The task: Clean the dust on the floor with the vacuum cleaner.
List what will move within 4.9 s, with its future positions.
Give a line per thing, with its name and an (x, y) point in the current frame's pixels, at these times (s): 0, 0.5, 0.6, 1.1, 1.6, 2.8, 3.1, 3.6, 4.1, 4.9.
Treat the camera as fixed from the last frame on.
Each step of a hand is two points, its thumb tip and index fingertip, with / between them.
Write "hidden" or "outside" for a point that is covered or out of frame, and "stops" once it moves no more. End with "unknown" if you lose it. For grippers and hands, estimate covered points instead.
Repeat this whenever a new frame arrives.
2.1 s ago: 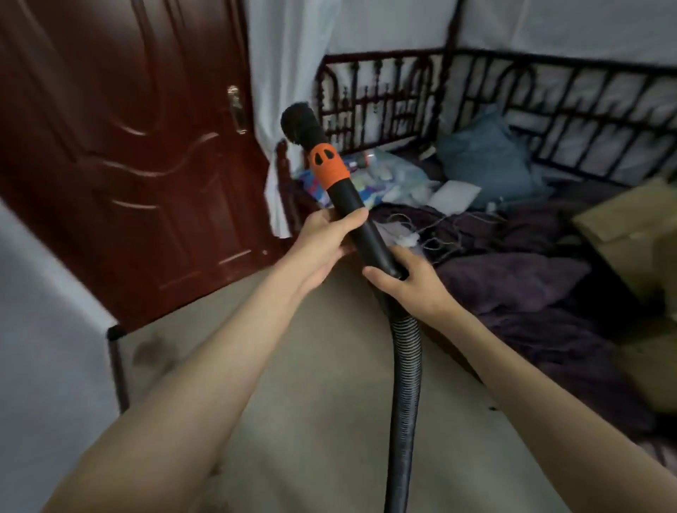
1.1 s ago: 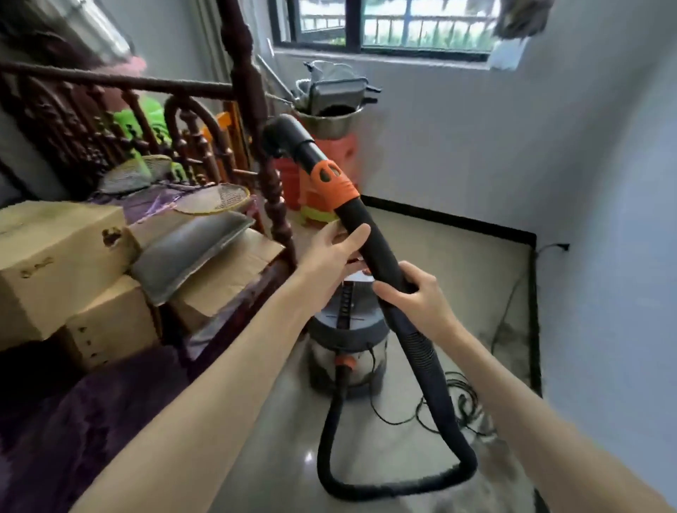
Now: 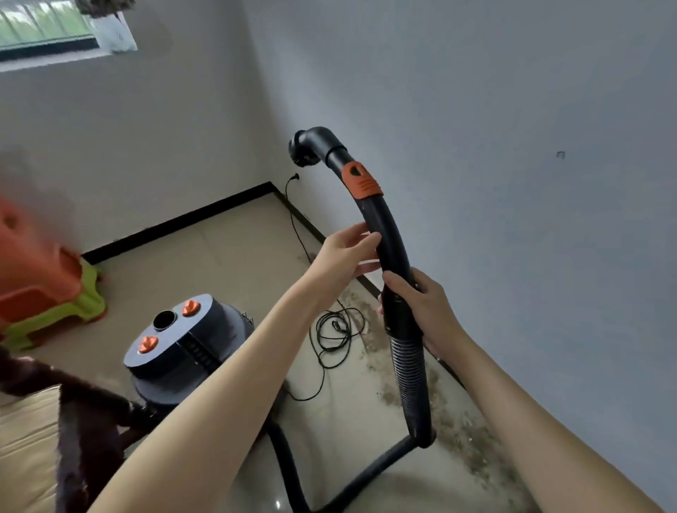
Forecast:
black vacuum hose with orange-trimmed handle and brush nozzle: (395, 264) (480, 290) (488, 303) (486, 306) (471, 283) (378, 266) (368, 281) (365, 294) (360, 297) (348, 296)
coiled black power cord: (334, 332) (334, 332) (334, 332) (334, 332) (334, 332) (334, 332) (334, 332) (332, 330) (332, 330) (291, 313)
left hand: (377, 236)/(381, 227) (467, 268)/(470, 266) (477, 275)/(476, 272) (473, 260)/(477, 272) (454, 244)/(460, 256) (371, 250)/(371, 253) (348, 305)/(348, 303) (354, 334)/(343, 329) (353, 331)/(345, 329) (294, 317)/(288, 314)
right hand: (381, 274)/(386, 287) (462, 292)/(463, 305) (469, 306)/(473, 318) (472, 312)/(478, 323) (456, 283)/(464, 302) (371, 265)/(374, 270) (362, 280)/(363, 286) (360, 290)/(360, 295) (355, 295)/(355, 299) (343, 293)/(343, 301)

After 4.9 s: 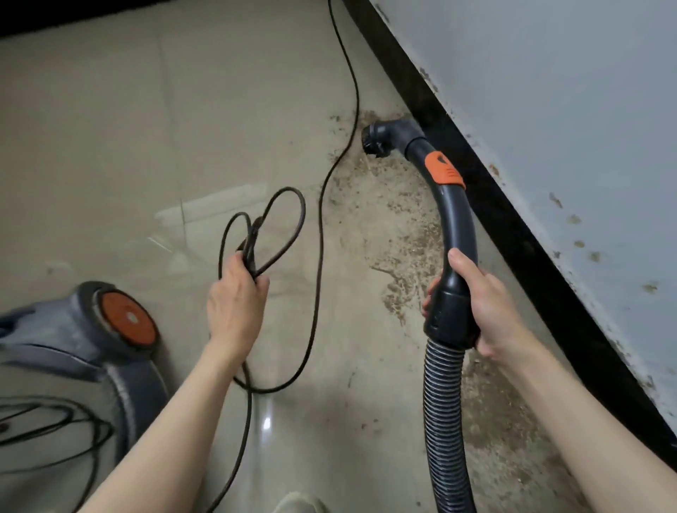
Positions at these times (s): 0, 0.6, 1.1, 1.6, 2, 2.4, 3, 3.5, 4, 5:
black vacuum hose with orange-trimmed handle and brush nozzle: (457, 267) (434, 266) (426, 267) (414, 269) (389, 275) (388, 271) (362, 239) (346, 216) (338, 206) (322, 173)
coiled black power cord: (252, 259) (226, 301) (225, 295) (184, 278) (178, 275) (178, 269) (178, 269) (178, 269) (171, 252) (165, 238)
left hand: (255, 276)/(240, 260) (333, 298)/(317, 288) (269, 291)/(274, 258) (224, 272)/(226, 250) (228, 249)/(214, 230) (299, 225)/(307, 232) (361, 162)/(369, 184) (302, 221)/(306, 209) (222, 245)/(218, 219) (269, 231)/(261, 212)
right hand: (441, 250)/(433, 278) (422, 253)/(410, 278) (415, 251)/(405, 277) (403, 258)/(393, 287) (374, 264)/(371, 284) (372, 258)/(370, 275) (350, 241)/(352, 258) (340, 217)/(335, 230) (330, 204)/(330, 219) (312, 161)/(315, 176)

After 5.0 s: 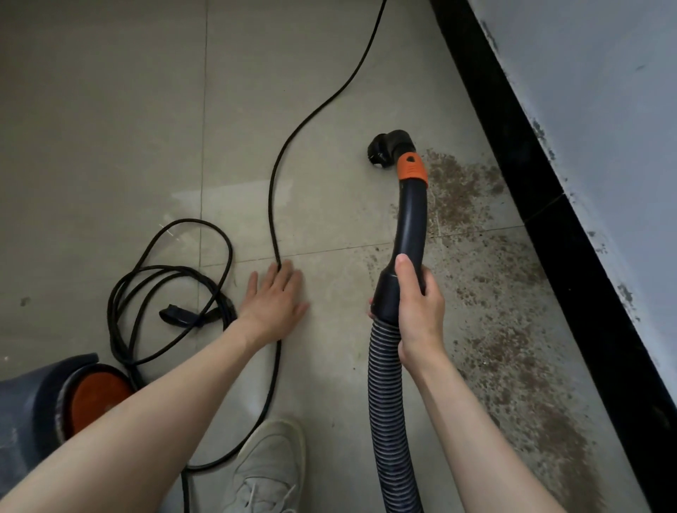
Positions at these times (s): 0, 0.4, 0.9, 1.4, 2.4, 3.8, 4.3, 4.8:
black vacuum hose with orange-trimmed handle and brush nozzle: (400, 267) (406, 265) (403, 253) (375, 203) (420, 224) (399, 221) (452, 254) (420, 249)
coiled black power cord: (171, 315) (207, 249) stops
left hand: (303, 298)/(296, 267) (413, 185)/(420, 215) (408, 174)/(416, 201) (372, 129)/(381, 160) (430, 149)/(435, 181) (403, 151)/(409, 181) (467, 179)/(467, 209) (430, 166)/(435, 200)
right hand: (392, 253)/(385, 261) (400, 256)/(398, 269) (399, 240)/(385, 272) (373, 188)/(369, 229) (421, 222)/(411, 262) (400, 220)/(395, 264) (461, 251)/(442, 294) (427, 257)/(417, 299)

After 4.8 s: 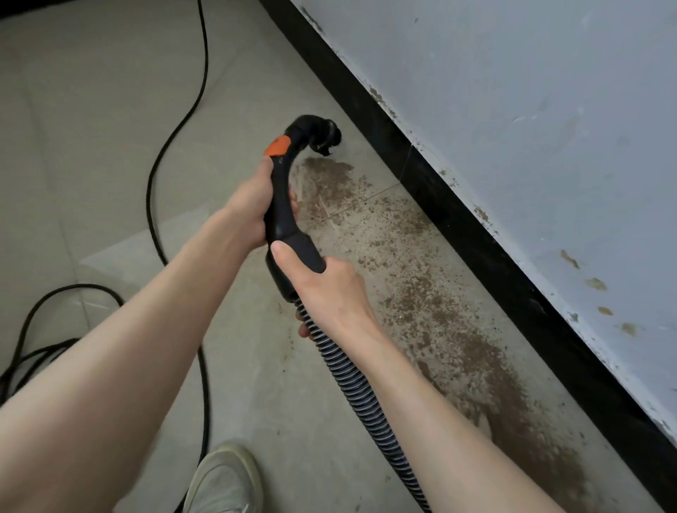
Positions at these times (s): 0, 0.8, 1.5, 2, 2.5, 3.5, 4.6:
black vacuum hose with orange-trimmed handle and brush nozzle: (285, 238) (238, 262) (315, 239) (328, 217) (317, 255) (248, 337) (361, 239)
left hand: (274, 157)/(292, 187) (225, 185)/(239, 212) (299, 166)/(315, 197) (325, 147)/(334, 177) (307, 168)/(320, 201) (210, 246)/(231, 282) (347, 161)/(357, 193)
right hand: (273, 245)/(291, 285) (218, 272)/(244, 310) (305, 246)/(323, 286) (316, 215)/(328, 262) (309, 263)/(320, 311) (240, 364)/(270, 389) (355, 240)/(371, 279)

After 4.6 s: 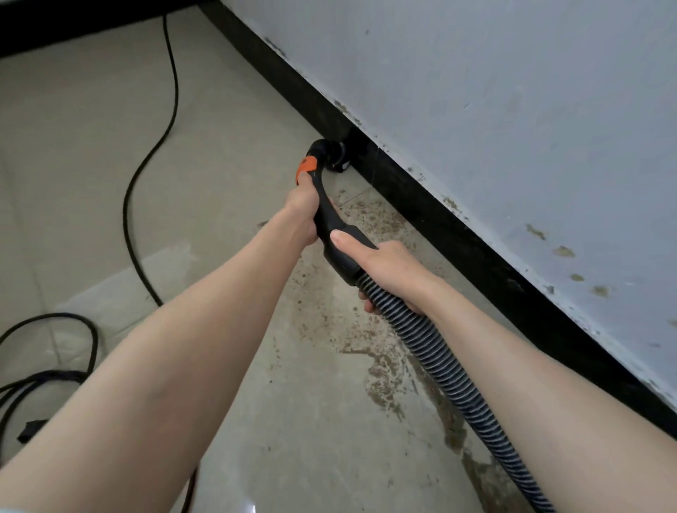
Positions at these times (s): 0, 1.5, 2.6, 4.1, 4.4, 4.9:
black vacuum hose with orange-trimmed handle and brush nozzle: (336, 235) (285, 331) (393, 314) (218, 455) (254, 428) (314, 359)
left hand: (315, 163)/(329, 194) (251, 239)/(273, 271) (389, 225)/(389, 260) (183, 334)/(204, 375) (220, 314)/(236, 353) (289, 261)/(301, 294)
right hand: (328, 231)/(350, 272) (275, 347)/(309, 389) (398, 325)/(409, 377) (204, 512)/outside (246, 471)/(302, 495) (317, 387)/(350, 417)

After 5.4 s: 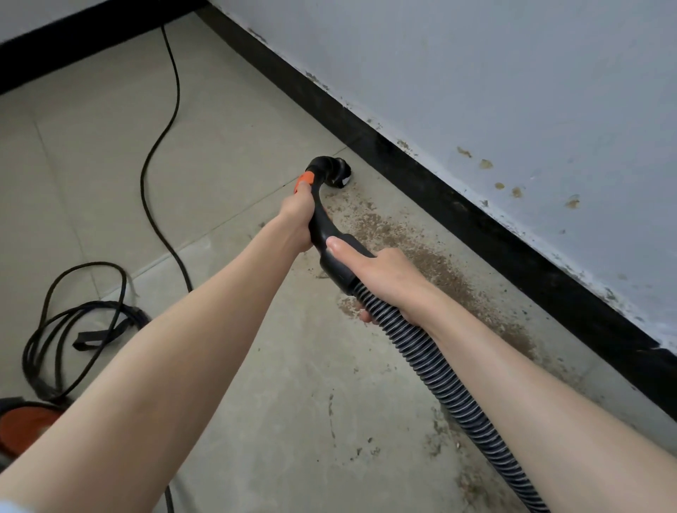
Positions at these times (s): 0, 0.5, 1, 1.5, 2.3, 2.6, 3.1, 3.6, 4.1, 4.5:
black vacuum hose with orange-trimmed handle and brush nozzle: (333, 245) (353, 246) (238, 331) (254, 336) (315, 269) (338, 267) (403, 296) (383, 310) (276, 397) (291, 397)
left hand: (317, 174)/(322, 201) (349, 174)/(353, 204) (199, 248)/(221, 274) (212, 259)/(236, 289) (297, 195)/(306, 227) (332, 194)/(335, 225) (396, 212)/(395, 250) (377, 216)/(375, 249) (226, 305)/(246, 328) (231, 312)/(254, 332)
right hand: (323, 241)/(352, 280) (343, 245)/(370, 285) (211, 349)/(274, 378) (236, 346)/(294, 378) (307, 268)/(341, 312) (327, 266)/(357, 312) (401, 299)/(427, 348) (384, 324)/(414, 375) (259, 432)/(322, 435) (278, 424)/(341, 442)

